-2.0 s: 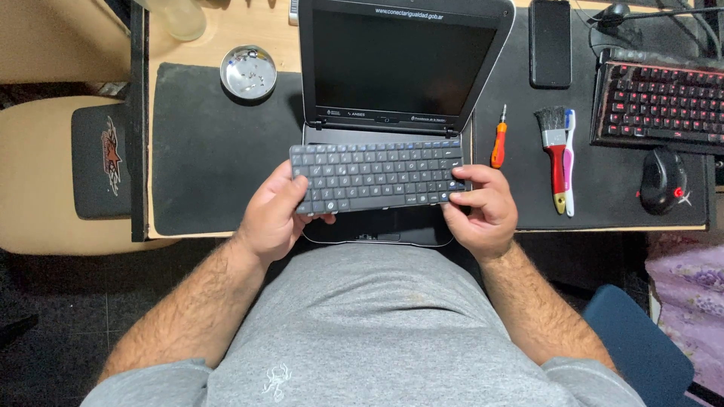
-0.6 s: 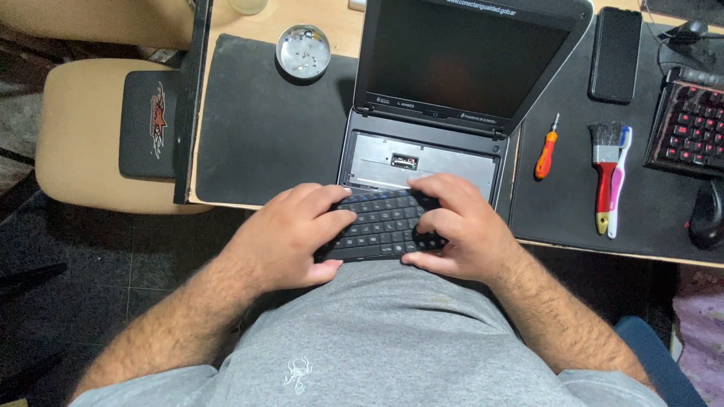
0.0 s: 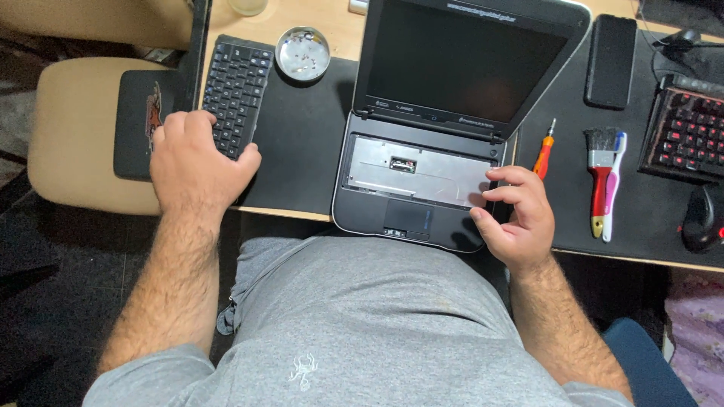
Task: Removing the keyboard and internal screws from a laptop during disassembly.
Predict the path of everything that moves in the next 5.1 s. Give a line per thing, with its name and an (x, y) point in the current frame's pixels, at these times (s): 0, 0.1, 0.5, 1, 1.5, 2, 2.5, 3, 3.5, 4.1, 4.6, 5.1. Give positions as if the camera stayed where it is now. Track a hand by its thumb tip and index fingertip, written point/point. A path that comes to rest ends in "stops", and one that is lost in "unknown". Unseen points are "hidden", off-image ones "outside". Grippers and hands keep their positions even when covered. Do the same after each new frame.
black laptop keyboard: (231, 111) (231, 107) (232, 97) (264, 92) stops
silver metal cover plate: (420, 174) (420, 174) (420, 174) (420, 174) (420, 174) (424, 175) (420, 185) (417, 199) (320, 151) (224, 96) stops
left hand: (250, 152)/(209, 122) (250, 147)/(210, 118) (254, 136)/(215, 110) (327, 176)/(325, 138) (386, 206)/(386, 169) (391, 191)/(386, 163) (388, 205)/(389, 171) (377, 210)/(400, 173) (296, 198)/(287, 155) (243, 125)/(200, 122) (314, 159)/(297, 134) (365, 99)/(361, 55)
right hand: (472, 206)/(486, 196) (476, 206)/(489, 199) (474, 204)/(485, 199) (456, 208)/(461, 200) (455, 208)/(459, 196) (457, 207)/(465, 192) (457, 208)/(466, 194) (460, 208)/(467, 195) (467, 215)/(473, 196) (464, 215)/(469, 201) (468, 209)/(474, 201) (517, 190)/(531, 164)

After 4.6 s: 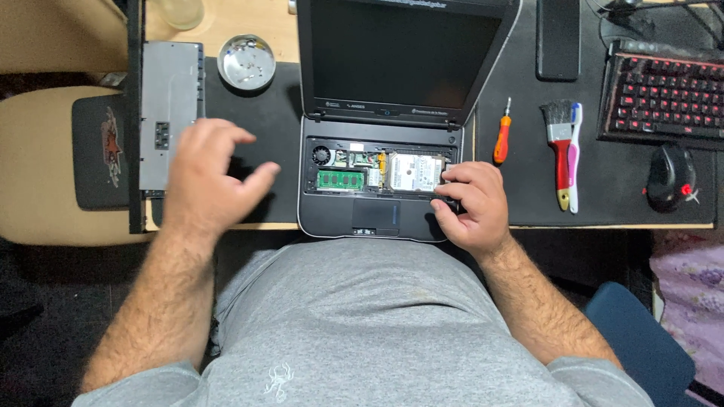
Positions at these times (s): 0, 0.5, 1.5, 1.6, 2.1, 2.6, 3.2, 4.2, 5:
orange screwdriver: (503, 132) (502, 130) (488, 143) (489, 143) (482, 134) (477, 133) stops
left hand: (272, 168)/(251, 145) (314, 102)/(305, 58) (310, 107)/(310, 85) (309, 105)/(311, 82) (300, 88)/(309, 86) (303, 84)/(313, 82) (302, 92)/(305, 81) (292, 100)/(301, 78) (247, 107)/(250, 102)
right hand: (434, 199)/(439, 190) (482, 173)/(492, 146) (492, 147)/(504, 141) (493, 145)/(504, 139) (485, 136)/(490, 128) (473, 142)/(476, 126) (477, 138)/(481, 127) (469, 138)/(481, 131) (478, 139)/(476, 120)

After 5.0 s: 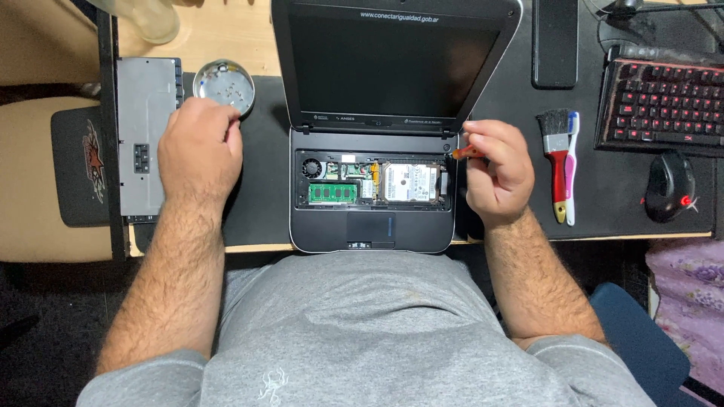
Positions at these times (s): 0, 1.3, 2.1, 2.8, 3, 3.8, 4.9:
orange screwdriver: (467, 153) (471, 157) (468, 128) (473, 125) (469, 133) (452, 165) (470, 191)
round metal screw dish: (224, 89) (222, 122) stops
left hand: (232, 123)/(235, 117) (352, 264)/(367, 212) (356, 238)/(352, 209) (359, 198)/(355, 176) (365, 183)/(360, 169) (393, 190)/(393, 164) (207, 128)/(194, 115)
right hand: (472, 156)/(470, 138) (463, 157)/(477, 141) (463, 131)/(476, 100) (464, 130)/(488, 101) (454, 133)/(470, 110) (455, 173)/(487, 150) (465, 190)/(480, 179)

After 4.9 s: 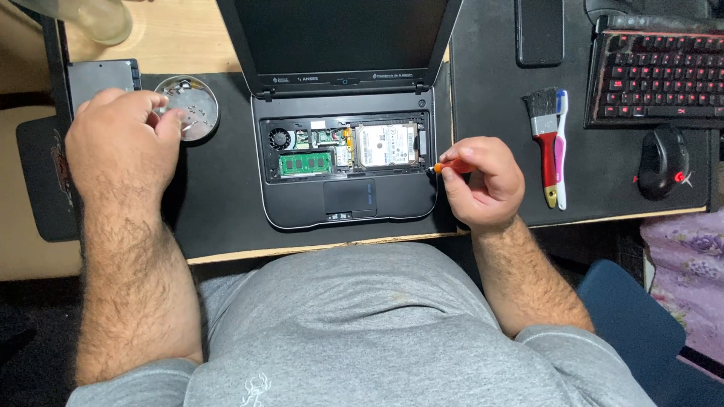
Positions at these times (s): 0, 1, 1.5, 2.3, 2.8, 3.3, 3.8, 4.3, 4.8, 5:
left hand: (177, 117)/(162, 103) (433, 197)/(431, 180) (437, 176)/(425, 171) (354, 151)/(333, 158) (348, 148)/(329, 157) (347, 144)/(330, 154) (347, 142)/(330, 153) (349, 145)/(330, 154) stops
right hand: (447, 167)/(460, 153) (444, 173)/(448, 165) (454, 174)/(442, 159) (435, 182)/(448, 167) (443, 192)/(451, 172) (449, 174)/(456, 164) (441, 174)/(453, 168) (442, 170)/(452, 164) (460, 177)/(458, 164) (442, 176)/(451, 164)

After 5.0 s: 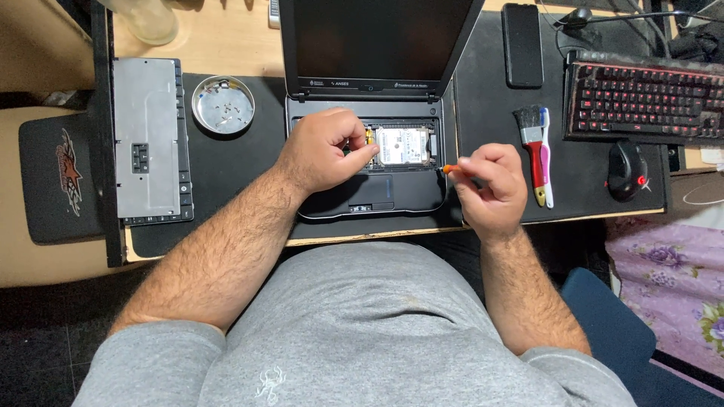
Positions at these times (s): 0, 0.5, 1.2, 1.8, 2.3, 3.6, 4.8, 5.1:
orange screwdriver: (457, 170) (457, 164) (459, 158) (435, 158) (420, 153) hidden (373, 160) hidden
left hand: (374, 145)/(358, 152) (373, 146)/(359, 152) (405, 180)/(403, 159) (356, 141)/(353, 141) (214, 101)/(210, 99) (366, 173)/(366, 157) (381, 170)/(372, 163) (373, 168)/(362, 163)
right hand: (452, 170)/(460, 158) (457, 167)/(458, 148) (462, 166)/(484, 152) (444, 167)/(465, 154) (428, 158)/(439, 146) (366, 164)/(355, 154) (373, 165)/(362, 155) (362, 175)/(365, 166)

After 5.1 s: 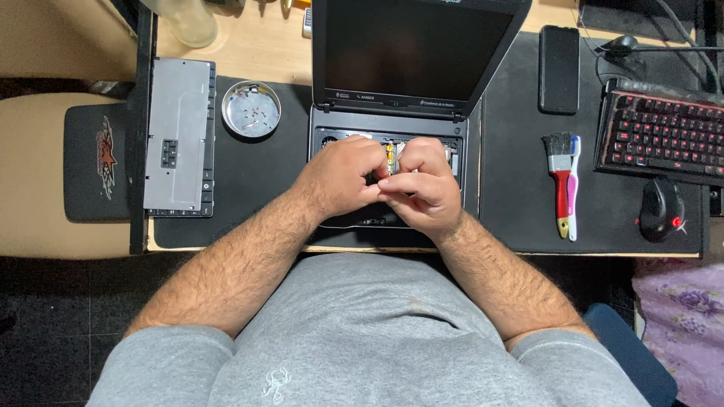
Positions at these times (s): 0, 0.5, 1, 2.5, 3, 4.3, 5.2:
orange screwdriver: hidden hidden hidden (397, 171) (393, 173) (392, 169) (315, 178)
left hand: (391, 183)/(380, 177) (388, 188)/(383, 176) (387, 183)/(377, 176) (390, 182)/(380, 174) (358, 165)/(368, 160) (251, 119)/(245, 110) (316, 185)/(317, 173)
right hand: (378, 192)/(381, 183) (383, 189)/(379, 178) (373, 191)/(376, 180) (383, 180)/(380, 175) (399, 175)/(391, 168) (403, 175)/(401, 169) (326, 176)/(311, 171)

